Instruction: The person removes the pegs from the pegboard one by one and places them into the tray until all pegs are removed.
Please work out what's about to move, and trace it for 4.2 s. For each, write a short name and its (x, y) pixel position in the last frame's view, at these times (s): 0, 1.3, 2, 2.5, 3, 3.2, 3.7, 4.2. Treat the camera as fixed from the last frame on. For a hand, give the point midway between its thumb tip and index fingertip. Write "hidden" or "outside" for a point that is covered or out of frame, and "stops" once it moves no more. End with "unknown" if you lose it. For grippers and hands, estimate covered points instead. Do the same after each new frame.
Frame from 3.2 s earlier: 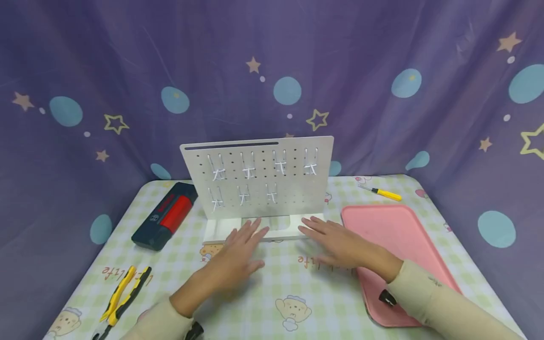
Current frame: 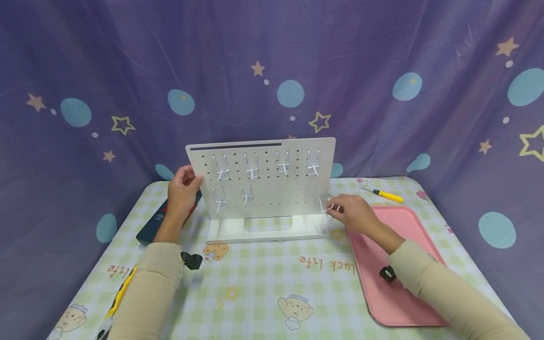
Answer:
white wire pegboard hook: (326, 206) (358, 221) stops
right hand: (321, 211) (356, 218) (324, 204) (272, 201) (244, 199) (241, 199) stops

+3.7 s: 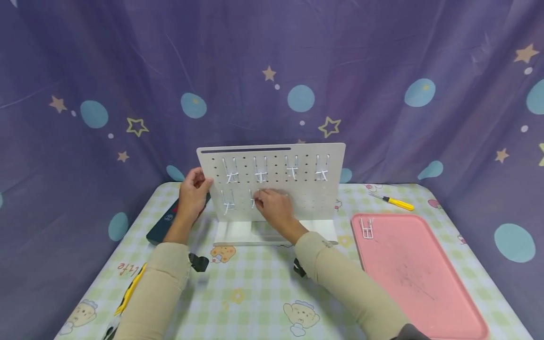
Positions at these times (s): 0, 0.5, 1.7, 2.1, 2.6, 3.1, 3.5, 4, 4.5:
white wire pegboard hook: (253, 200) (254, 200) (306, 211) (335, 210) (373, 205) (385, 222) (383, 227) stops
right hand: (248, 199) (248, 199) (300, 214) (329, 211) (367, 205) (379, 221) (379, 226) (379, 225) (387, 208)

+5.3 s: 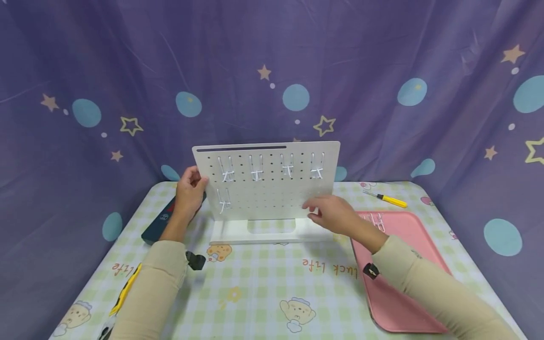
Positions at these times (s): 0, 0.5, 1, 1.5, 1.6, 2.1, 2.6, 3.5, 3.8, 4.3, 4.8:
white wire pegboard hook: (224, 201) (224, 201) (224, 201) (223, 201) (223, 202) (221, 201) (221, 201) (228, 204) (240, 210) (275, 213) (323, 216)
right hand: (300, 212) (256, 208) (227, 206) (218, 206) (217, 206) (218, 203) (217, 204) (223, 209) (234, 213) (271, 217) (315, 219)

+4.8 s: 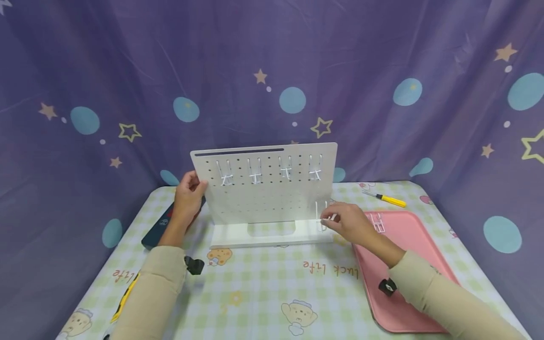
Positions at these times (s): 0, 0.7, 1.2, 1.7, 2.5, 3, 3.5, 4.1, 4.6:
white wire pegboard hook: (322, 217) (379, 202) (395, 217) (393, 225) stops
right hand: (315, 221) (374, 204) (389, 217) (387, 226) (397, 222) (381, 198) (347, 182) (319, 174) (311, 172)

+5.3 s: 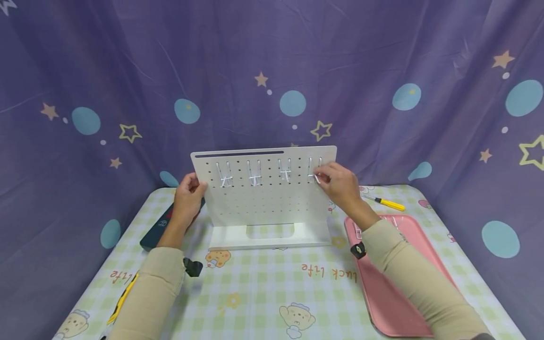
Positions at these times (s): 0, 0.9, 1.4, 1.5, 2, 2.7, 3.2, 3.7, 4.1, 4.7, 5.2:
white wire pegboard hook: (314, 171) (344, 176) (380, 186) (387, 188) (409, 207) (408, 231) stops
right hand: (309, 174) (340, 181) (375, 190) (382, 192) (403, 211) (403, 233) (405, 234) (411, 227) (410, 212) (379, 199) (344, 190)

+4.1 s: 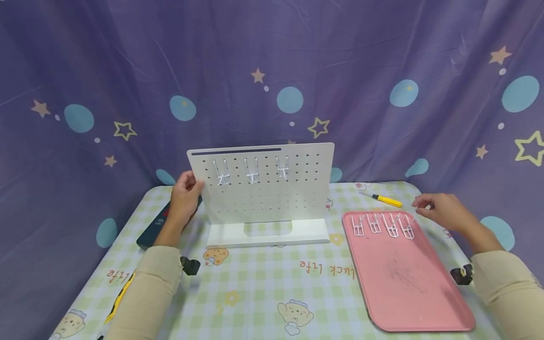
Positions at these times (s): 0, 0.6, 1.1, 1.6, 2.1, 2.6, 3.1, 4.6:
white wire pegboard hook: (282, 168) (282, 168) (282, 168) (282, 168) (282, 168) (282, 169) (281, 168) (323, 192)
right hand: (407, 209) (377, 196) (342, 187) (314, 180) (289, 173) (280, 170) (278, 169) (317, 194)

